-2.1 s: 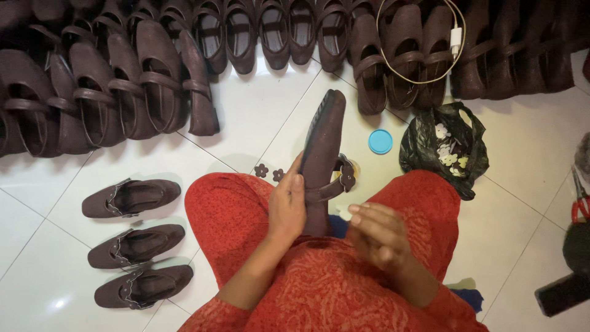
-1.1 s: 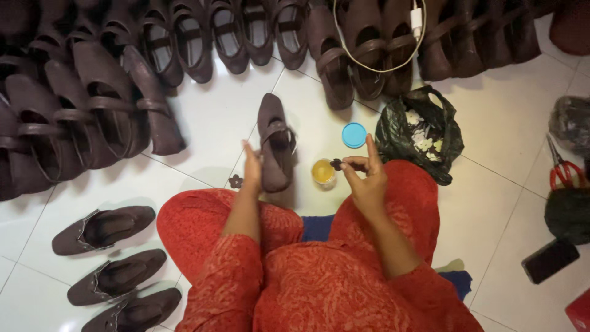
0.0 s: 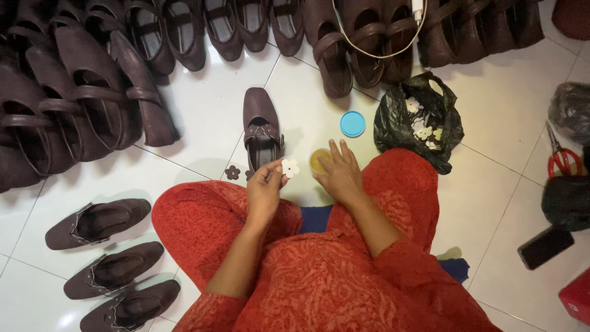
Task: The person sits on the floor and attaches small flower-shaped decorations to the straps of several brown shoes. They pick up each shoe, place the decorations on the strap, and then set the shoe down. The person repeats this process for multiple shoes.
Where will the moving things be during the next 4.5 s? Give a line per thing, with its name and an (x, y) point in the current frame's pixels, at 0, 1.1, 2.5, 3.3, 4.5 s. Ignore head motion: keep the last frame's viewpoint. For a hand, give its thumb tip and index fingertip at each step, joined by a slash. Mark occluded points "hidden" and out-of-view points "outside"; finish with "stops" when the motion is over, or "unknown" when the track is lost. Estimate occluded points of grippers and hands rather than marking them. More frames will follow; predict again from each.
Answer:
small flower decoration: (289, 168) (290, 166) (303, 190) (311, 192) (306, 185)
left hand: (281, 163)/(286, 156) (280, 171)/(278, 157) (296, 188)/(292, 167) (299, 190)/(294, 166) (214, 136)/(240, 118)
right hand: (312, 174)/(316, 153) (308, 177)/(323, 180) (323, 202)/(307, 188) (334, 193)/(340, 166) (319, 189)/(328, 160)

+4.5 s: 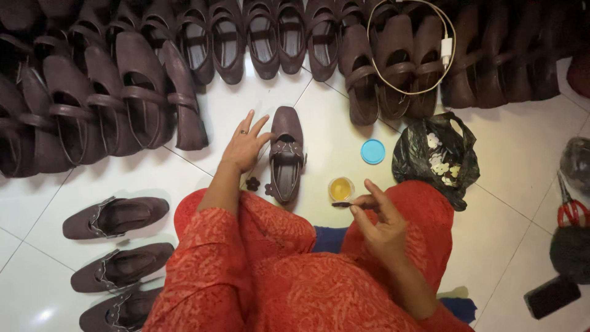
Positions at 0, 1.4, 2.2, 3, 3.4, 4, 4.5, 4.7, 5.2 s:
brown shoe with flower strap: (287, 154) (324, 205) (319, 211) (314, 212) (317, 213) (318, 210) (316, 210) (316, 212) (319, 147)
small flower decoration: (342, 204) (325, 231) (329, 234) (331, 242) (332, 242) (333, 246) (330, 250) (327, 247) (302, 172)
left hand: (253, 146)/(280, 132) (301, 242)/(304, 223) (330, 249)/(311, 239) (325, 248)/(314, 240) (327, 248)/(314, 244) (319, 250)/(315, 243) (311, 243)/(313, 241) (304, 253)/(305, 248) (303, 221)/(258, 165)
right hand: (354, 210)/(367, 182) (340, 232)/(355, 187) (344, 234)/(356, 191) (329, 248)/(354, 196) (336, 243)/(359, 193) (342, 246)/(363, 202) (343, 254)/(377, 204) (369, 221)/(412, 165) (338, 203)/(370, 165)

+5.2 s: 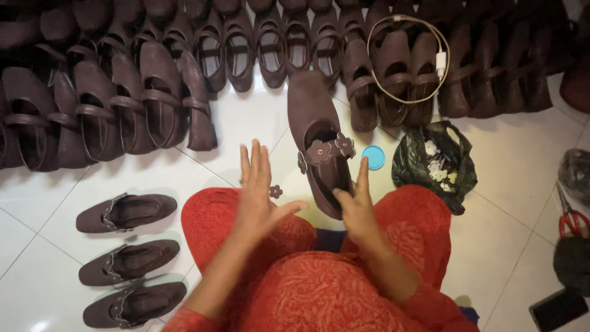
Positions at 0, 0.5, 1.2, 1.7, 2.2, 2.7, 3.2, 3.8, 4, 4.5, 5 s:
brown shoe with flower strap: (319, 143) (301, 158) (300, 165) (307, 169) (305, 173) (315, 172) (306, 171) (289, 172) (286, 171) (295, 170) (287, 172)
small flower decoration: (302, 162) (278, 166) (288, 189) (289, 189) (279, 178) (295, 189) (288, 187) (272, 185) (270, 184) (278, 183) (270, 184)
left hand: (301, 201)/(262, 144) (300, 183)/(301, 174) (313, 197)/(304, 177) (309, 196)/(297, 170) (300, 195)/(307, 188) (312, 201)/(312, 186) (310, 204)/(286, 180) (295, 197)/(265, 176) (296, 195)/(267, 172) (303, 196)/(275, 172) (295, 196)/(272, 175)
right hand: (336, 191)/(366, 156) (323, 185)/(382, 149) (328, 172)/(354, 137) (342, 160)/(389, 112) (534, 169)/outside (327, 178)/(345, 159) (309, 182)/(313, 174) (302, 182)/(334, 157) (304, 180)/(339, 147) (316, 176)/(344, 142) (308, 176)/(332, 143)

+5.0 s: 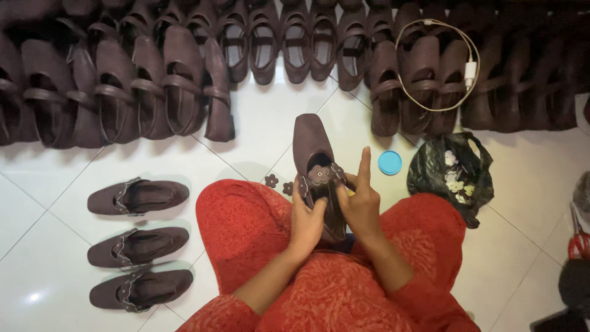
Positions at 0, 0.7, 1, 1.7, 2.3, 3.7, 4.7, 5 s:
brown shoe with flower strap: (318, 175) (212, 183) (180, 204) (125, 217) (93, 201) outside outside outside
brown shoe with flower strap: (138, 197) (138, 197) (130, 190) (6, 186) outside (53, 199) (163, 136) (163, 136)
brown shoe with flower strap: (138, 247) (138, 247) (138, 247) (138, 247) (138, 247) (138, 247) (47, 302) outside
brown shoe with flower strap: (141, 290) (141, 290) (141, 290) (141, 290) (141, 290) (141, 290) outside outside
left hand: (324, 201)/(299, 177) (203, 190)/(192, 185) (161, 202)/(155, 200) (100, 229)/(101, 229) (54, 207)/(59, 206) outside outside outside
right hand: (340, 182)/(371, 150) (193, 164)/(190, 140) (156, 184)/(130, 164) (110, 163)/(61, 139) (55, 180)/(21, 145) (134, 183)/(92, 181) outside outside

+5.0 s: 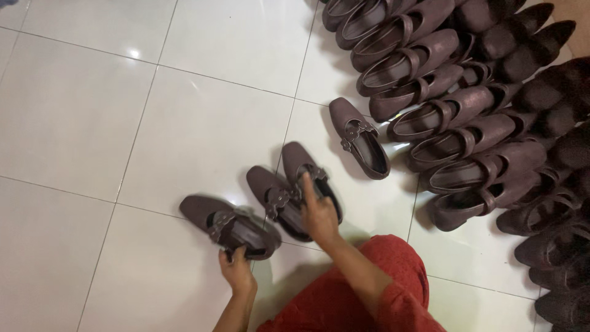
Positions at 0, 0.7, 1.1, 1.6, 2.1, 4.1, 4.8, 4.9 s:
brown shoe with flower strap: (230, 227) (277, 166) (280, 166) (270, 178) stops
brown shoe with flower strap: (311, 182) (344, 100) (339, 112) (325, 141) stops
brown shoe with flower strap: (279, 203) (365, 30) (383, 30) (295, 157) stops
small clear cup of yellow glue: (463, 262) (463, 262) (463, 262) (463, 262) (463, 262) outside outside outside
left hand: (240, 246)/(227, 238) (319, 108)/(309, 105) (325, 112)/(315, 112) (327, 126)/(296, 118) (311, 142)/(279, 134) (427, 278)/(414, 265) outside/(539, 316) outside/(542, 319)
right hand: (303, 208)/(306, 175) (354, 67)/(374, 20) (365, 89)/(387, 39) (399, 93)/(396, 54) (379, 117)/(386, 79) outside outside outside

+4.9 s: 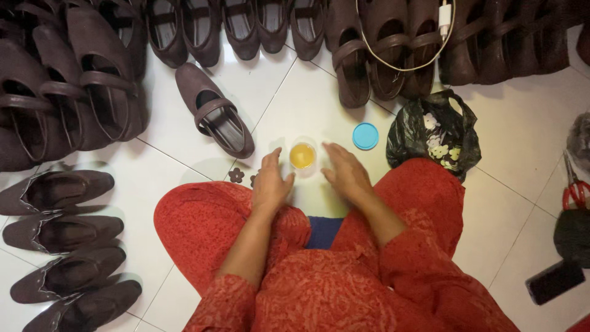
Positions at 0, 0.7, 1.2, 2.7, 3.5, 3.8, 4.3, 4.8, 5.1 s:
small flower decoration: (254, 180) (254, 180) (254, 180) (254, 180) hidden hidden hidden hidden (258, 163)
small clear cup of yellow glue: (302, 157) (302, 148) (289, 148) (293, 158) stops
round blue lid: (365, 136) (311, 164) (295, 145) stops
left hand: (296, 172)/(278, 140) (312, 156)/(291, 110) (301, 153)/(272, 108) (256, 125)/(254, 126) (260, 167)/(256, 162) (260, 168)/(259, 164) (261, 165)/(262, 162) (260, 166)/(260, 162) (265, 160)/(261, 151)
right hand: (314, 165)/(316, 127) (308, 139)/(315, 94) (307, 126)/(309, 100) (284, 164)/(288, 139) (282, 168)/(291, 147) (286, 175)/(295, 157) (291, 175)/(307, 173) (312, 145)/(296, 158) (297, 177)/(298, 165)

